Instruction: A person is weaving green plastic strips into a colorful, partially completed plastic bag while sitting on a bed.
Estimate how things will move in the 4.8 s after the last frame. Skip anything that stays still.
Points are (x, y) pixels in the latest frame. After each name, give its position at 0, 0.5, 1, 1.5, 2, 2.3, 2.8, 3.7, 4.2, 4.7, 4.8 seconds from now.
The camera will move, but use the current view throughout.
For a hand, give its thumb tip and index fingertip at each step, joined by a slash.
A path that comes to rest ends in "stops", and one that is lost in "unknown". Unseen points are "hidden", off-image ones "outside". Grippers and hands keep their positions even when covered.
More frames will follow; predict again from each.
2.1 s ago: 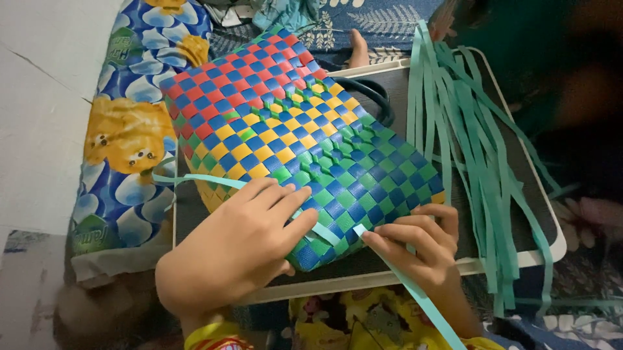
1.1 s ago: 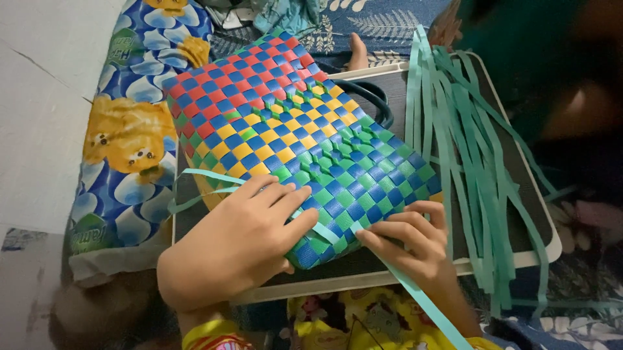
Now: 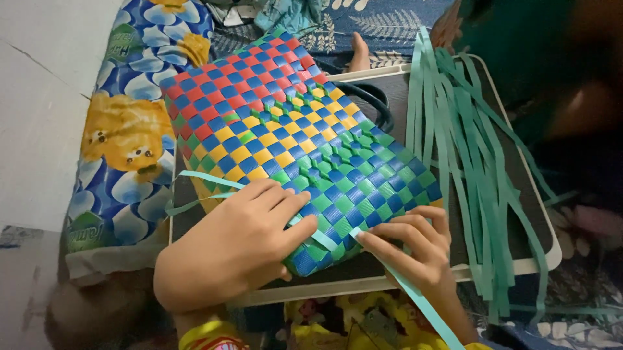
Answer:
long green plastic strip: (428, 311) (420, 310) (428, 312) (428, 314) (429, 317) (427, 316) (407, 314) (395, 292) (381, 287) (366, 258) (348, 233)
left hand: (288, 252)/(304, 227) (292, 243)/(303, 228) (290, 270)/(300, 231) (289, 284)/(305, 225) (289, 273)/(303, 226) (286, 273)/(307, 226) (289, 273)/(312, 225) (289, 276)/(311, 229) (338, 221)/(311, 201) (267, 136)/(253, 126) (240, 114)/(214, 114)
right hand: (359, 238)/(357, 232) (355, 234)/(356, 233) (357, 234)/(354, 231) (351, 236)/(356, 235) (351, 234)/(352, 233) (353, 258)/(362, 256) (369, 255)/(362, 252) (352, 255)/(356, 244) (370, 239)/(352, 218) (356, 231)/(350, 218) (356, 234)/(349, 217)

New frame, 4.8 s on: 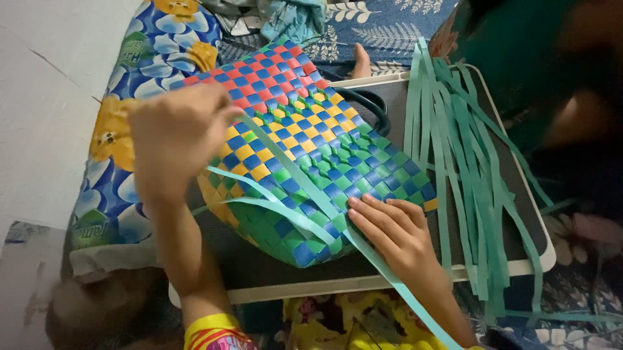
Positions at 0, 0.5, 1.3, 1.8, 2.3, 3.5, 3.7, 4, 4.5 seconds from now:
long green plastic strip: (349, 228) (306, 190) (260, 160) (250, 157) (250, 157) (280, 121) stops
left hand: (248, 112)/(224, 111) (181, 80)/(163, 84) (104, 66)/(94, 79) (98, 74)/(86, 82) (94, 74)/(82, 83) (209, 98)/(165, 35) (207, 98)/(188, 58) (213, 103)/(197, 72) (215, 101)/(201, 82)
right hand: (356, 228)/(350, 211) (359, 227)/(350, 209) (370, 234)/(361, 204) (380, 243)/(358, 215) (380, 256)/(357, 215) (353, 245)/(358, 216) (351, 239)/(357, 217) (352, 230)/(358, 218) (352, 224)/(358, 217)

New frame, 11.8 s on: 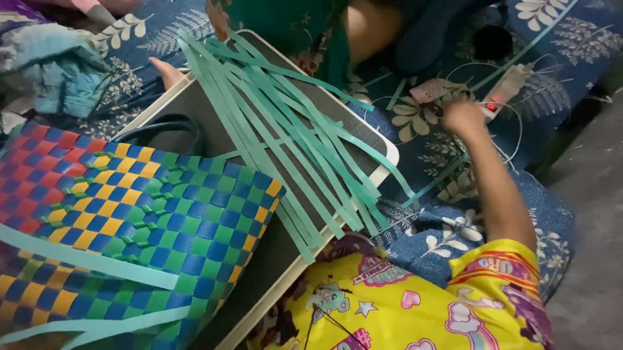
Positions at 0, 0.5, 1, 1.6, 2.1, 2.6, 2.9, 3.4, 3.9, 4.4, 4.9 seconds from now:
colorful woven plastic bag: hidden hidden hidden (90, 252) (83, 254) (86, 252) (70, 263) (59, 269) (71, 263) stops
long green plastic strip: (54, 251) (54, 251) (54, 251) (54, 251) (28, 237) (23, 237) stops
green plastic strip: (102, 331) (102, 331) (102, 331) (102, 331) (102, 331) (102, 331) (102, 331) (108, 319) (62, 309) outside (42, 284)
right hand: (449, 115)/(449, 116) (389, 113)/(373, 106) (258, 309)/(238, 301) (194, 303)/(167, 291) (173, 305)/(150, 288) (178, 302)/(153, 283) (177, 303)/(152, 284) (179, 305)/(153, 271) (184, 299)/(158, 272) (182, 300)/(160, 272) (183, 304)/(161, 277)

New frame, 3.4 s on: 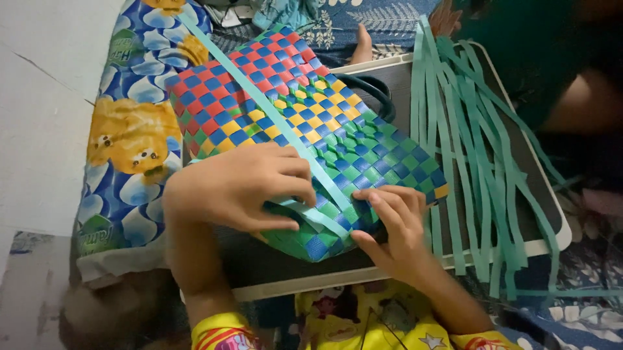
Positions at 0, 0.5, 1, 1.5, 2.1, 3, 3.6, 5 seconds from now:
green plastic strip: (290, 204) (261, 175) (245, 141) (282, 150) (275, 139) (262, 141) (262, 143) (251, 139)
left hand: (298, 229)/(306, 208) (233, 171)/(238, 160) (193, 85)/(191, 92) (228, 60)/(236, 71) (287, 179)/(291, 139) (318, 193)/(308, 206) (316, 193)/(298, 210) (295, 196)/(290, 198)
right hand: (352, 232)/(369, 195) (352, 231)/(357, 197) (352, 231)/(354, 198) (351, 234)/(349, 202) stops

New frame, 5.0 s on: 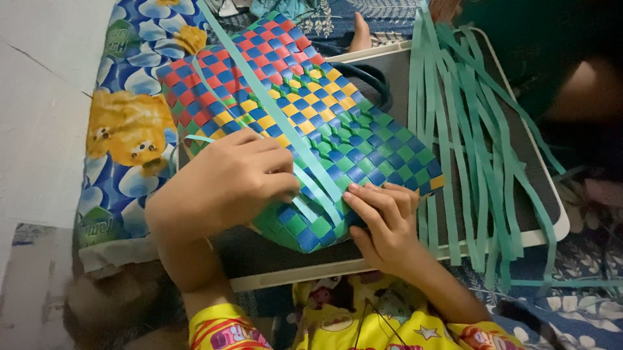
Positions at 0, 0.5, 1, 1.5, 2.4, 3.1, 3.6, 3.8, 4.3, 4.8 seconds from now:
colorful woven plastic bag: (297, 137) (300, 137) (305, 138) (306, 144) (301, 137) (307, 141) (307, 141) (306, 145) (302, 143) (308, 146)
long green plastic strip: (265, 99) (265, 99) (265, 99) (265, 99) (265, 99) (265, 99) (265, 99) (247, 90) (243, 93) (214, 94)
green plastic strip: (243, 128) (245, 127) (251, 129) (251, 129) (251, 129) (251, 129) (251, 129) (223, 90) (215, 82) hidden
loose green plastic strips: hidden hidden hidden (439, 124) (461, 79) (344, 143) (319, 166) (316, 165) (318, 166) (335, 174)
left hand: (291, 187)/(286, 190) (290, 188)/(286, 189) (274, 320)/(291, 264) (288, 303)/(305, 255) (318, 240)/(348, 215) (295, 180)/(324, 173) (293, 141)/(333, 117) (290, 166)/(324, 147) (303, 168)/(322, 160) (343, 161)/(316, 150)
right hand: (351, 228)/(346, 196) (350, 227)/(347, 196) (443, 201)/(460, 176) (434, 202)/(448, 175) (453, 213)/(464, 207) (407, 240)/(405, 225) (393, 242)/(387, 227) (391, 244)/(388, 226) (388, 247)/(384, 231) (409, 231)/(392, 219)

